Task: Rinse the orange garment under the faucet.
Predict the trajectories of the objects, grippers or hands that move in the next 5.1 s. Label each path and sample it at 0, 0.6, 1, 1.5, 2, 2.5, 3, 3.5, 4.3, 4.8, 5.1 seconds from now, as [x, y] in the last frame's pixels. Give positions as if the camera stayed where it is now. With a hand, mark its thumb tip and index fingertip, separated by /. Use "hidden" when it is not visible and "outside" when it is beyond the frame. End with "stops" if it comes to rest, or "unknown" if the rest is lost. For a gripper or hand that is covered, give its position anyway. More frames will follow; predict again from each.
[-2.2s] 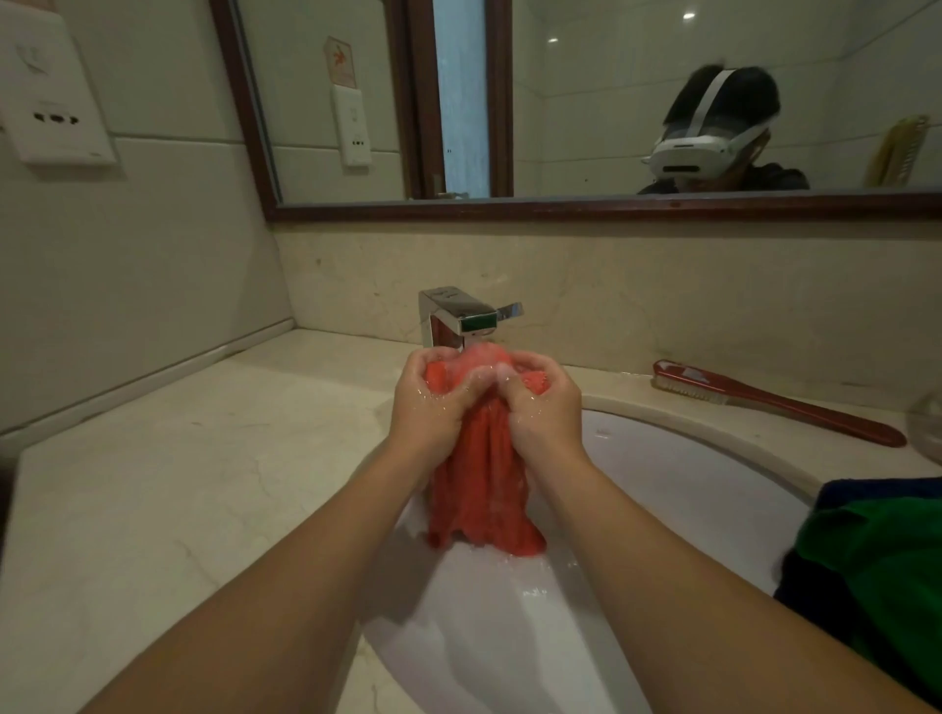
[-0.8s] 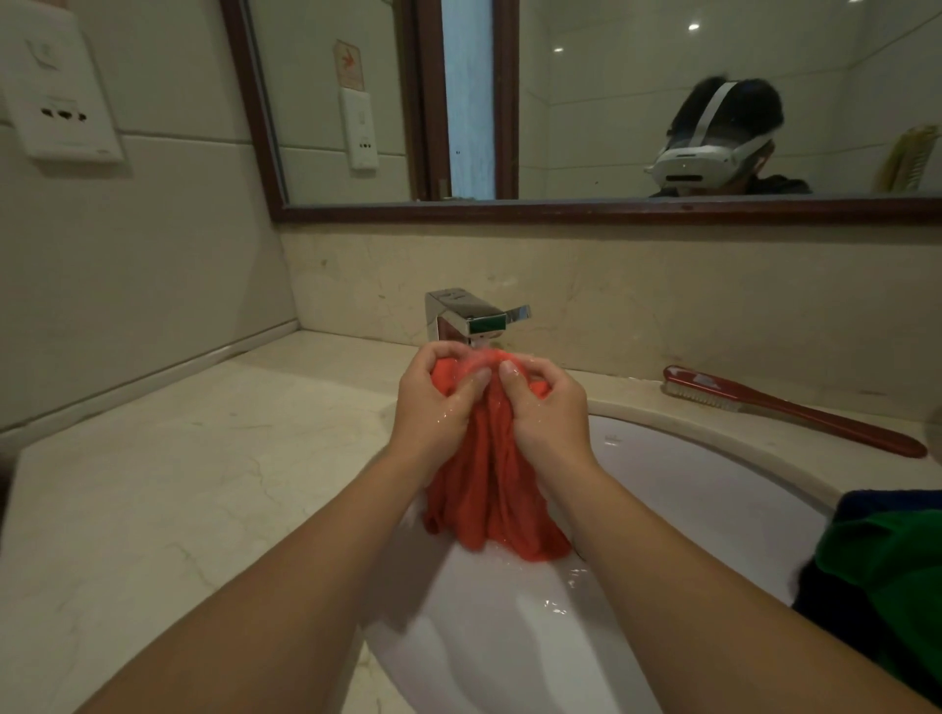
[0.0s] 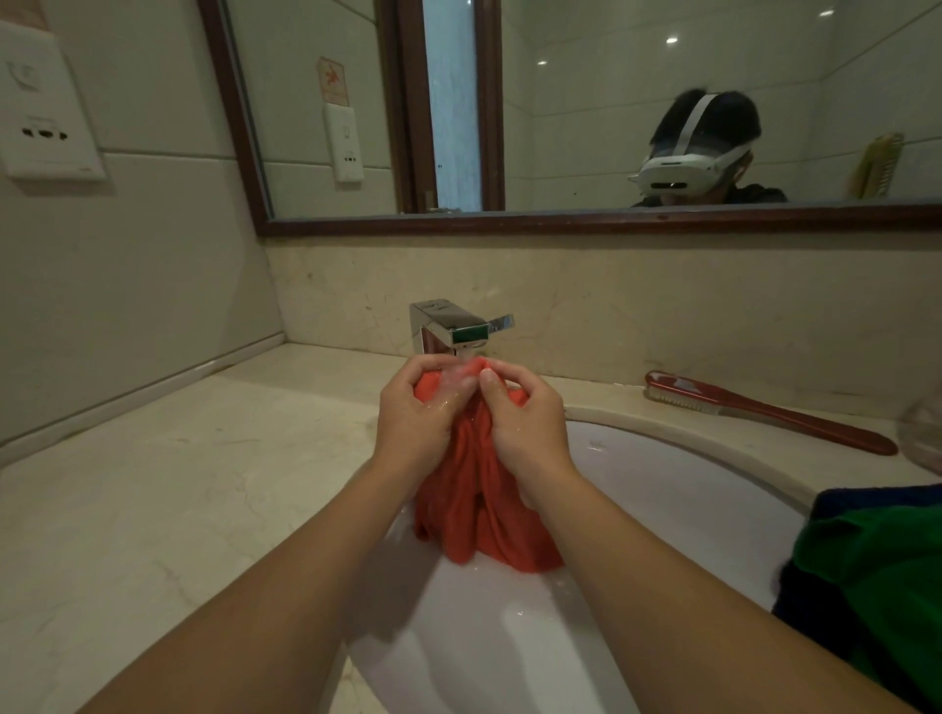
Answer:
orange garment: [478, 471] [479, 469] [478, 472] [453, 459] [465, 464] [487, 470] [487, 472] [491, 471] [460, 463] [480, 472] [459, 468]
left hand: [474, 380]/[458, 366] [471, 378]/[459, 365] [473, 373]/[454, 366] [429, 362]/[412, 355] [430, 366]/[419, 362] [481, 381]/[467, 366] [479, 379]/[460, 354] [495, 377]/[472, 359] [434, 363]/[422, 355] [482, 382]/[451, 359] [444, 373]/[421, 356]
right hand: [484, 371]/[482, 360] [495, 365]/[486, 362] [486, 372]/[478, 368] [460, 384]/[458, 386] [467, 372]/[486, 363] [502, 377]/[512, 367] [491, 376]/[499, 359] [498, 371]/[496, 366] [476, 383]/[476, 373] [492, 367]/[506, 346] [472, 386]/[475, 373]

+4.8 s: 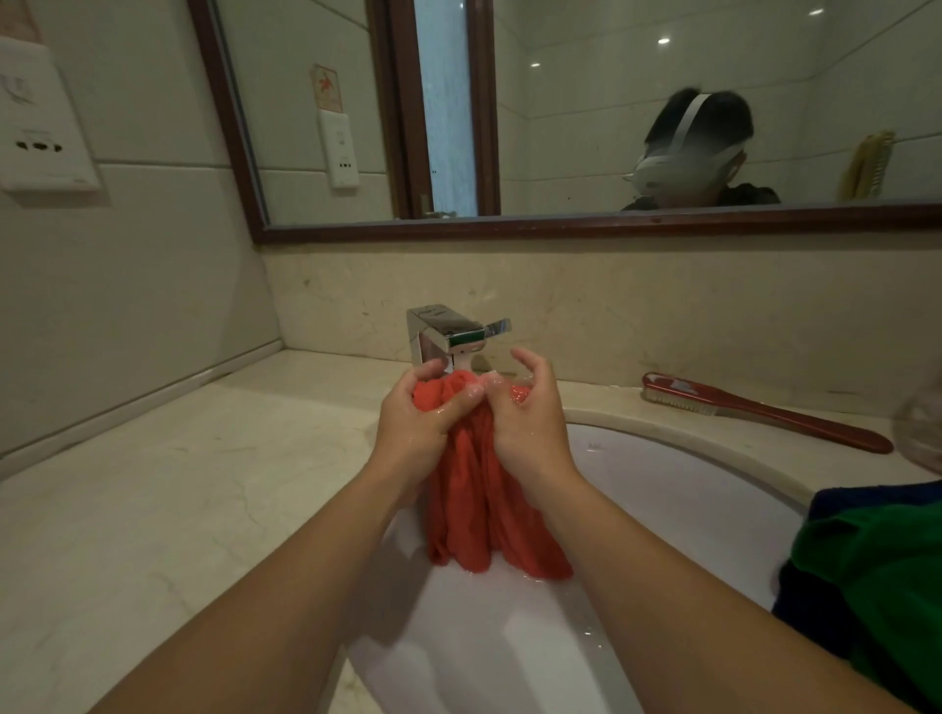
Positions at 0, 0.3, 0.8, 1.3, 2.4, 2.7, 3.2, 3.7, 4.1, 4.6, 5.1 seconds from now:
orange garment: [478, 477] [458, 473] [449, 459] [437, 457] [457, 468] [479, 477] [481, 474] [476, 478] [475, 481] [490, 476] [496, 475]
left hand: [480, 387]/[449, 364] [442, 378]/[418, 362] [409, 366]/[383, 361] [403, 364]/[378, 361] [443, 373]/[423, 369] [465, 371]/[452, 372] [456, 375]/[433, 371] [484, 385]/[449, 367] [468, 372]/[450, 365] [494, 390]/[475, 380] [493, 377]/[461, 370]
right hand: [489, 372]/[503, 350] [469, 391]/[473, 378] [485, 386]/[486, 382] [465, 390]/[468, 392] [464, 383]/[466, 379] [482, 386]/[478, 381] [528, 376]/[521, 384] [490, 373]/[491, 375] [467, 387]/[461, 383] [501, 369]/[489, 374] [512, 365]/[501, 365]

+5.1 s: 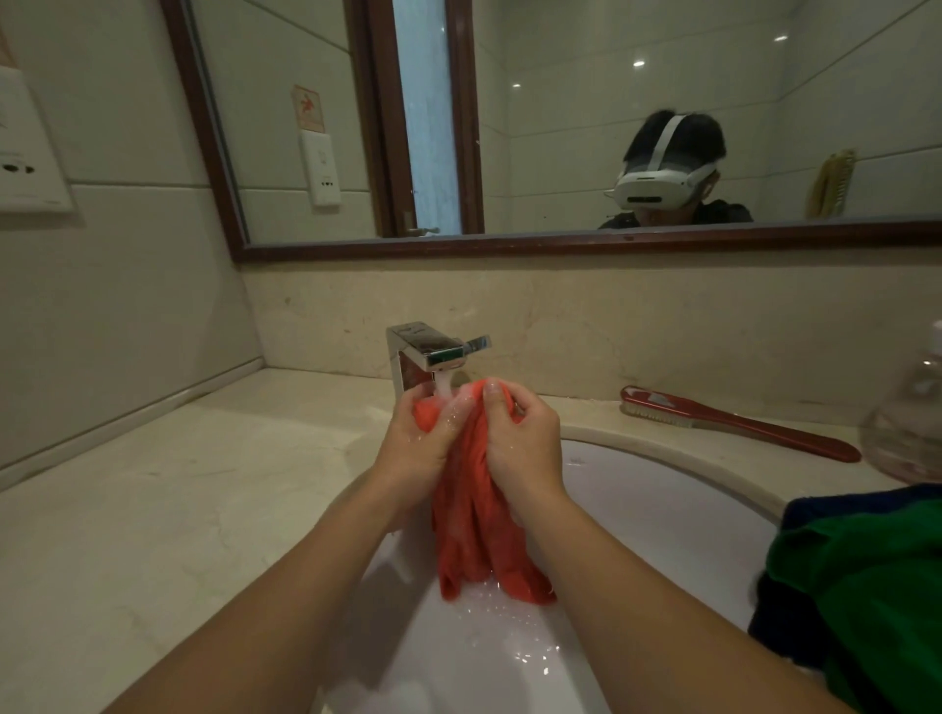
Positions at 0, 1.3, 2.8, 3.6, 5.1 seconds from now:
orange garment: [477, 493] [457, 489] [435, 489] [447, 498] [449, 491]
left hand: [472, 394]/[441, 387] [450, 403]/[428, 378] [416, 389]/[409, 385] [436, 395]/[430, 382] [433, 391]/[436, 386]
right hand: [491, 382]/[480, 382] [470, 380]/[474, 382] [452, 405]/[449, 419] [452, 395]/[447, 392] [449, 395]/[454, 390]

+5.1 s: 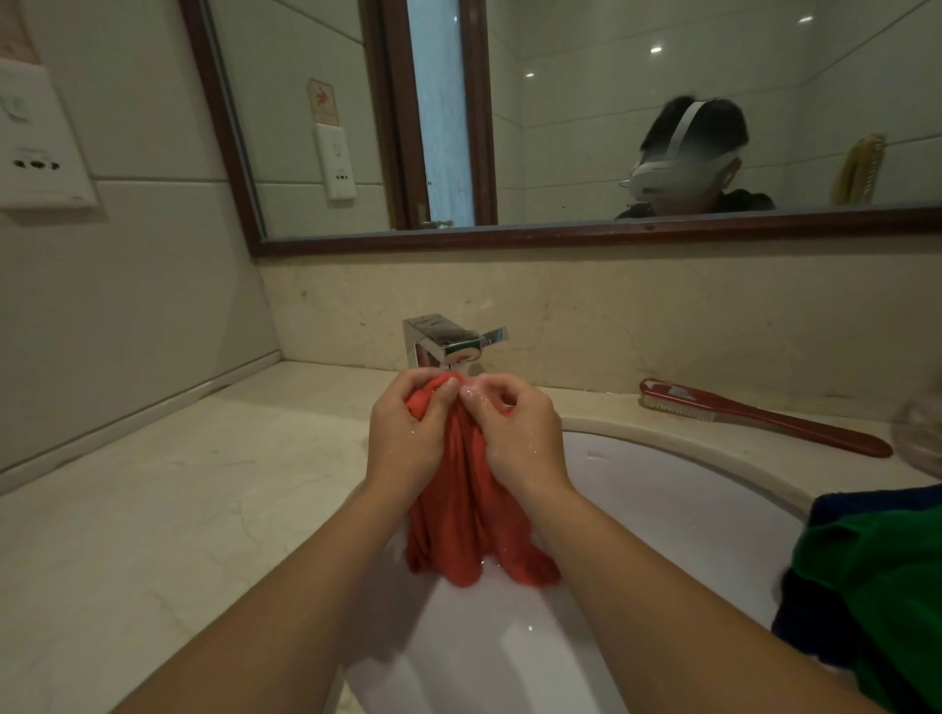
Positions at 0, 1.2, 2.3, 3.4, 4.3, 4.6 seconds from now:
orange garment: [467, 483] [451, 482] [491, 483] [465, 492] [455, 481] [466, 485]
left hand: [451, 383]/[453, 378] [414, 372]/[414, 376] [479, 383]/[473, 384] [450, 374]/[451, 379] [411, 365]/[415, 372] [429, 370]/[436, 378]
right hand: [467, 387]/[471, 382] [444, 401]/[443, 406] [485, 377]/[483, 377] [467, 385]/[455, 386] [456, 401]/[456, 399] [473, 388]/[476, 398]

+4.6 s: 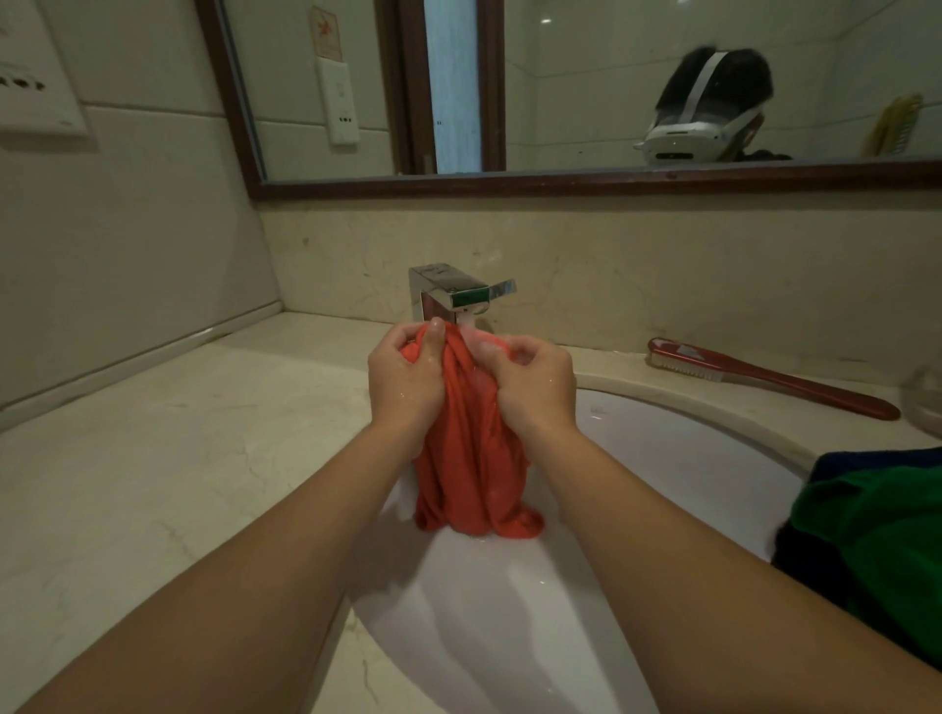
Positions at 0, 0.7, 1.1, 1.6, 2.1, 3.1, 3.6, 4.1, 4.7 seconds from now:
orange garment: [469, 434] [465, 439] [466, 428] [471, 431] [466, 431] [482, 445] [475, 451] [484, 449] [457, 431]
left hand: [435, 319]/[442, 327] [434, 319]/[442, 331] [415, 312]/[425, 328] [427, 315]/[436, 331] [428, 311]/[434, 320] [480, 342]/[476, 334] [459, 337]/[461, 334] [472, 335]/[468, 336] [418, 313]/[415, 322]
right hand: [479, 339]/[482, 350] [482, 337]/[483, 348] [473, 334]/[474, 348] [490, 331]/[485, 347] [493, 327]/[486, 341] [490, 334]/[489, 337] [470, 339]/[474, 335] [482, 337]/[477, 339] [464, 341]/[464, 345]

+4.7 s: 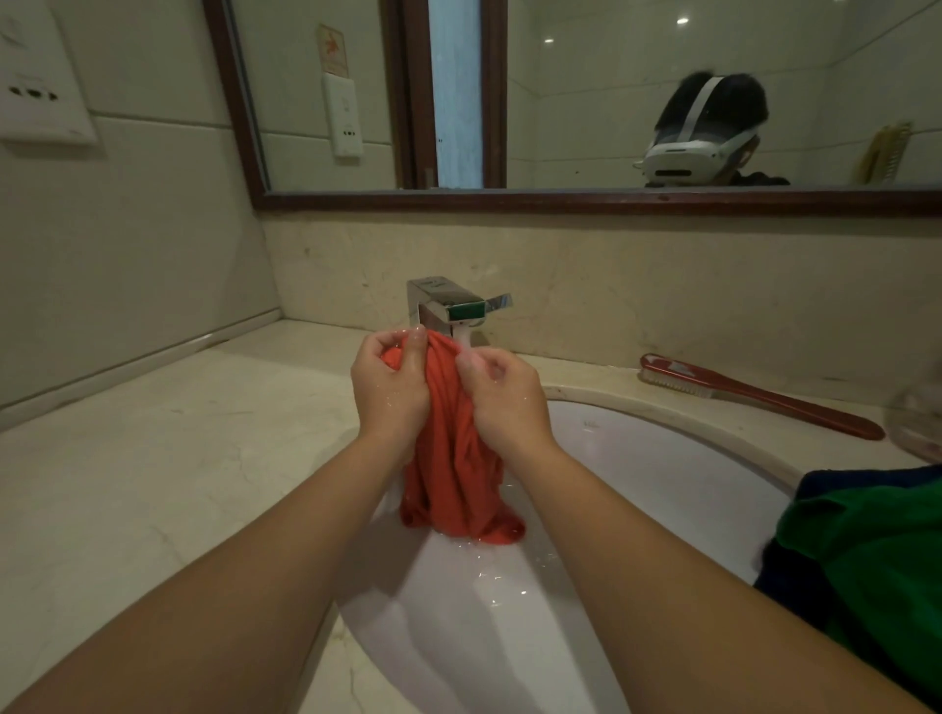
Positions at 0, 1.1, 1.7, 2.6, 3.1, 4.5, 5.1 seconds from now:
orange garment: [450, 442] [482, 450] [479, 440] [435, 422] [425, 416] [482, 458] [478, 444]
left hand: [415, 325]/[411, 334] [464, 349]/[446, 341] [480, 346]/[446, 330] [404, 328]/[373, 319] [379, 321]/[353, 323] [463, 344]/[465, 357] [504, 382]/[463, 339]
right hand: [459, 353]/[459, 357] [491, 358]/[491, 359] [493, 350]/[490, 345] [463, 370]/[469, 361] [441, 382]/[455, 374] [473, 345]/[471, 357] [507, 345]/[516, 344]

